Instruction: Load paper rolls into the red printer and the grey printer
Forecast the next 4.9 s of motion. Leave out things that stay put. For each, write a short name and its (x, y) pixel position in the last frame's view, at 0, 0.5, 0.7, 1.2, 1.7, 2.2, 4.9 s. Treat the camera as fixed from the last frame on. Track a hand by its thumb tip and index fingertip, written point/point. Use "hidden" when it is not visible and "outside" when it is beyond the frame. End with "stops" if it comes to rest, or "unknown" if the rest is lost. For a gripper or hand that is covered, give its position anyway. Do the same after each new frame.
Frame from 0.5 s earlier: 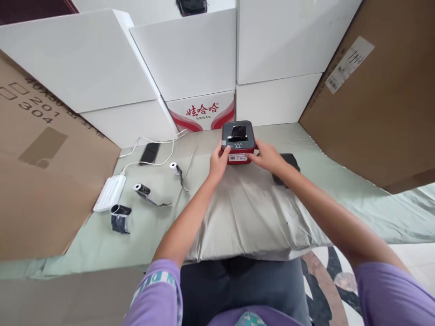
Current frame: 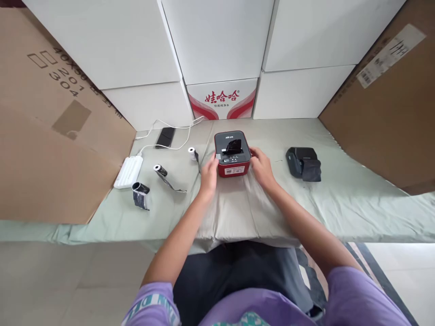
black paper roll with long greyish tail: (161, 171) (161, 171) (161, 171) (161, 171) (161, 171) (161, 171) (233, 135)
black paper roll with dark tail: hidden hidden hidden (234, 145) (234, 145) (233, 144) (179, 162)
left hand: (219, 158)/(220, 150) (220, 157)/(221, 142) stops
right hand: (250, 156)/(244, 147) (251, 144)/(245, 139) (252, 143)/(245, 138) (251, 143)/(244, 138) (249, 134)/(242, 137) (236, 147)/(231, 147) (234, 139)/(227, 134)

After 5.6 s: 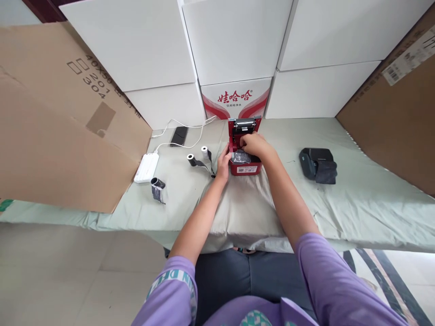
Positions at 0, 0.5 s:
right hand: (244, 147)/(240, 148) (252, 117)/(250, 112)

